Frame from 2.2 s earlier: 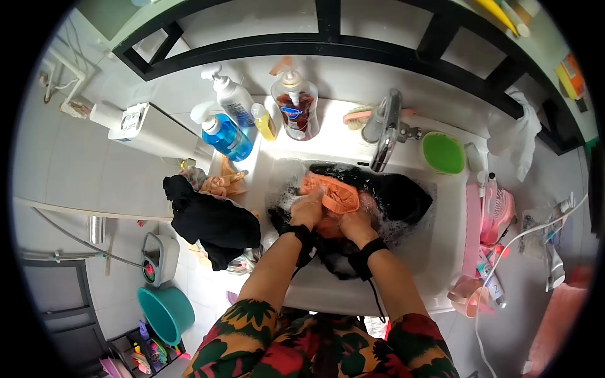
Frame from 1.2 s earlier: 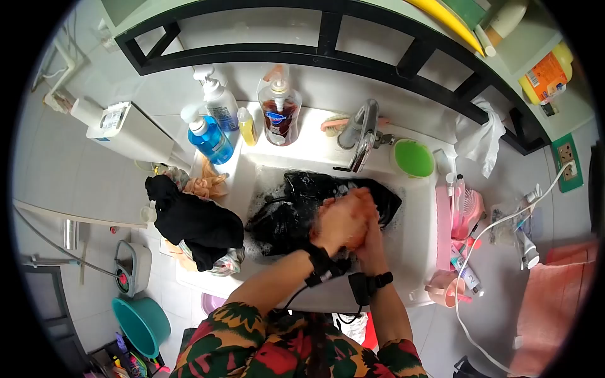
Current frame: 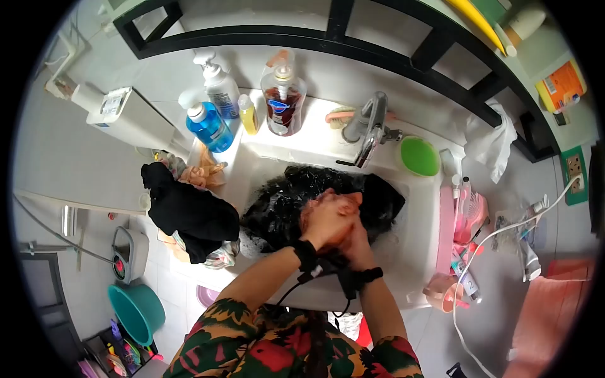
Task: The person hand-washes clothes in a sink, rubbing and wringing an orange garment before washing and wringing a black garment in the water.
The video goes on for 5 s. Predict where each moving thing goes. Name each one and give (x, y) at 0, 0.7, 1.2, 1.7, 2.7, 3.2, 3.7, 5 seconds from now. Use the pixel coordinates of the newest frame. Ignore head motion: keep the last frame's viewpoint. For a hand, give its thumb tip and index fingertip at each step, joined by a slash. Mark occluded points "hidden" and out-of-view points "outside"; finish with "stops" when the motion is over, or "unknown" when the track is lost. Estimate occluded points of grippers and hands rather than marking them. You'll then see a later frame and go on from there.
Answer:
orange garment: (336, 210) (304, 196) (322, 203) (330, 213) (331, 211) (337, 202) (310, 194) (336, 212)
left hand: (353, 214)/(349, 206) (319, 207)/(324, 179) (322, 173)/(332, 167) (307, 199)/(304, 179) (326, 199)/(319, 187) (299, 178)/(292, 172) (313, 203)/(313, 190) (311, 187)/(311, 182)
right hand: (350, 212)/(342, 208) (330, 206)/(338, 181) (322, 230)/(333, 220) (373, 210)/(376, 211) (352, 207)/(349, 203) (371, 209)/(368, 197) (339, 213)/(328, 200) (400, 219)/(398, 227)

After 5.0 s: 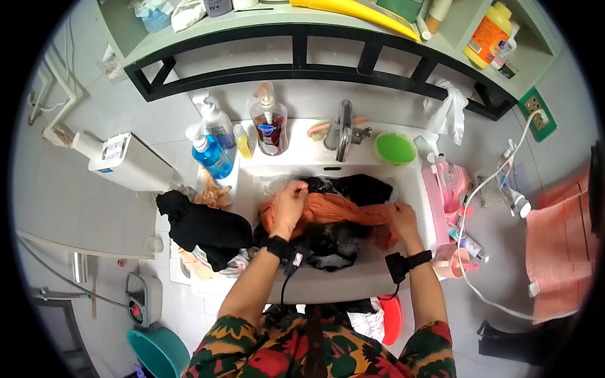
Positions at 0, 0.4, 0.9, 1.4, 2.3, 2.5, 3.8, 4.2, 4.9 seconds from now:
orange garment: (333, 210) (328, 212) (336, 219) (349, 224) (340, 216) (323, 212) (352, 212) (348, 200) (328, 226)
left hand: (307, 193)/(305, 189) (315, 209)/(310, 191) (314, 199)/(306, 183) (357, 215)/(354, 209) (323, 202)/(319, 198) (310, 188)/(304, 184) (320, 199)/(341, 200) (312, 200)/(323, 192) (315, 228)/(304, 211)
right hand: (389, 203)/(390, 211) (334, 216)/(336, 195) (353, 217)/(346, 209) (351, 201)/(343, 201) (348, 212)/(344, 206) (332, 242)/(338, 215) (367, 226)/(371, 198) (405, 184)/(402, 169) (342, 199)/(336, 187)

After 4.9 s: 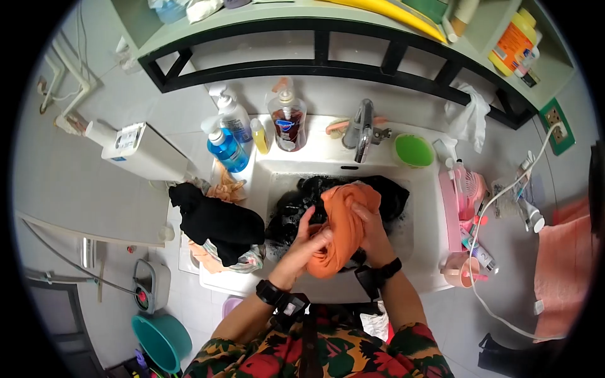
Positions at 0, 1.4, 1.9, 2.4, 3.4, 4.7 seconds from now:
orange garment: (342, 227) (328, 245) (321, 242) (331, 229) (328, 231) (288, 277)
left hand: (329, 229)/(319, 210) (319, 256)/(322, 231) (314, 239)/(321, 227) (296, 215)/(308, 210) (334, 288)/(337, 283) (296, 275)/(303, 251)
right hand: (357, 201)/(352, 188) (339, 222)/(338, 208) (323, 248)/(334, 198) (326, 239)/(344, 214) (322, 221)/(324, 206) (292, 262)/(303, 224)

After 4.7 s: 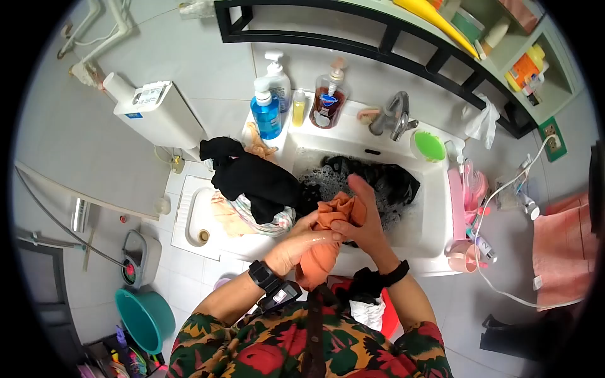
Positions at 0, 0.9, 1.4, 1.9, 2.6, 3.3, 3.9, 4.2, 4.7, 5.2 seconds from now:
orange garment: (327, 236) (336, 248) (315, 209) (243, 163) (254, 168) (237, 159) (238, 157) (238, 169) stops
wet black garment: (369, 184) (369, 184) (369, 184) (369, 184) (365, 188) (358, 200) (389, 189) (382, 197) (373, 189) (379, 196)
left hand: (336, 235)/(341, 213) (350, 231)/(339, 222) (313, 187)/(304, 176) (222, 150)/(210, 113) (256, 172)/(255, 147) (267, 197)/(265, 173) (280, 196)/(275, 170) (367, 211)/(366, 185) (363, 211)/(361, 187) (348, 194)/(348, 186)
right hand: (336, 219)/(349, 184) (332, 198)/(331, 200) (332, 248)/(315, 211) (248, 221)/(259, 180) (350, 228)/(347, 202) (385, 191)/(386, 176) (425, 172)/(424, 153) (387, 205)/(386, 178) (378, 211)/(372, 183) (392, 211)/(392, 187)

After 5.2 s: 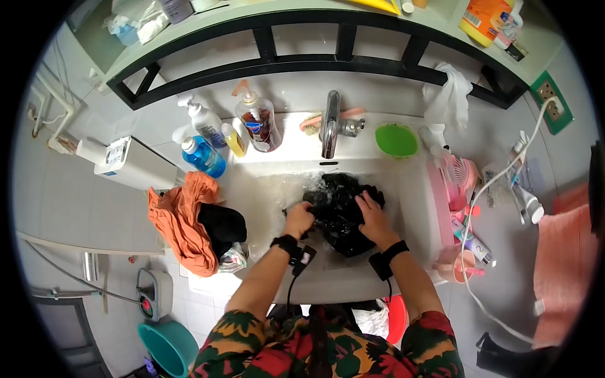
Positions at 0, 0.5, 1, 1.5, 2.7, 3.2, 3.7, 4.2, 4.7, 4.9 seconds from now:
wet black garment: (340, 214) (332, 221) (333, 216) (345, 211) (352, 213) (320, 214) (327, 216) (316, 216) (329, 215) (337, 215)
left hand: (310, 214)/(311, 204) (263, 186)/(260, 176) (284, 201)/(274, 196) (312, 194)/(307, 199) (329, 208)/(324, 197) (287, 192)/(277, 178) (353, 212)/(354, 200) (281, 194)/(272, 178) (307, 204)/(304, 197) (313, 211)/(309, 200)
right hand: (363, 224)/(358, 197) (394, 199)/(388, 196) (344, 209)/(343, 193) (331, 205)/(331, 197) (335, 214)/(340, 189) (351, 198)/(353, 184) (355, 195)/(346, 191) (363, 201)/(373, 188) (396, 207)/(399, 196) (416, 197)/(418, 180)

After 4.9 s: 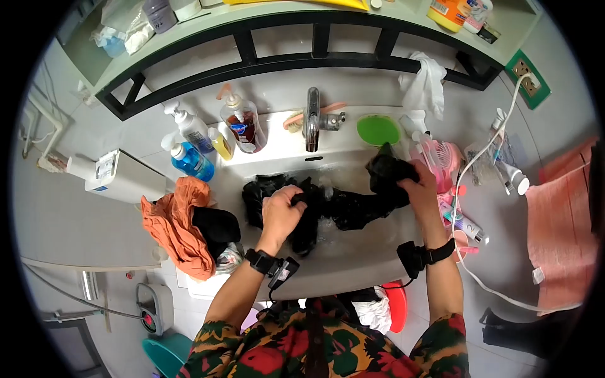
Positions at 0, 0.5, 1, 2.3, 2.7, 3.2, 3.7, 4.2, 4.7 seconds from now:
wet black garment: (326, 205) (292, 206) (299, 204) (317, 195) (331, 206) (345, 191) (400, 145) (315, 198) (311, 195)
left hand: (303, 205)/(298, 195) (275, 214)/(251, 198) (303, 223)/(294, 190) (320, 229)/(324, 217) (327, 198)/(325, 185) (310, 202)/(312, 190) (313, 85)/(324, 63) (304, 225)/(312, 190) (306, 216)/(307, 196)
right hand: (401, 182)/(401, 166) (306, 220)/(308, 187) (320, 230)/(312, 202) (374, 189)/(378, 181) (325, 215)/(334, 199) (359, 187)/(362, 172) (446, 113)/(436, 88) (330, 221)/(325, 186) (335, 205)/(321, 188)

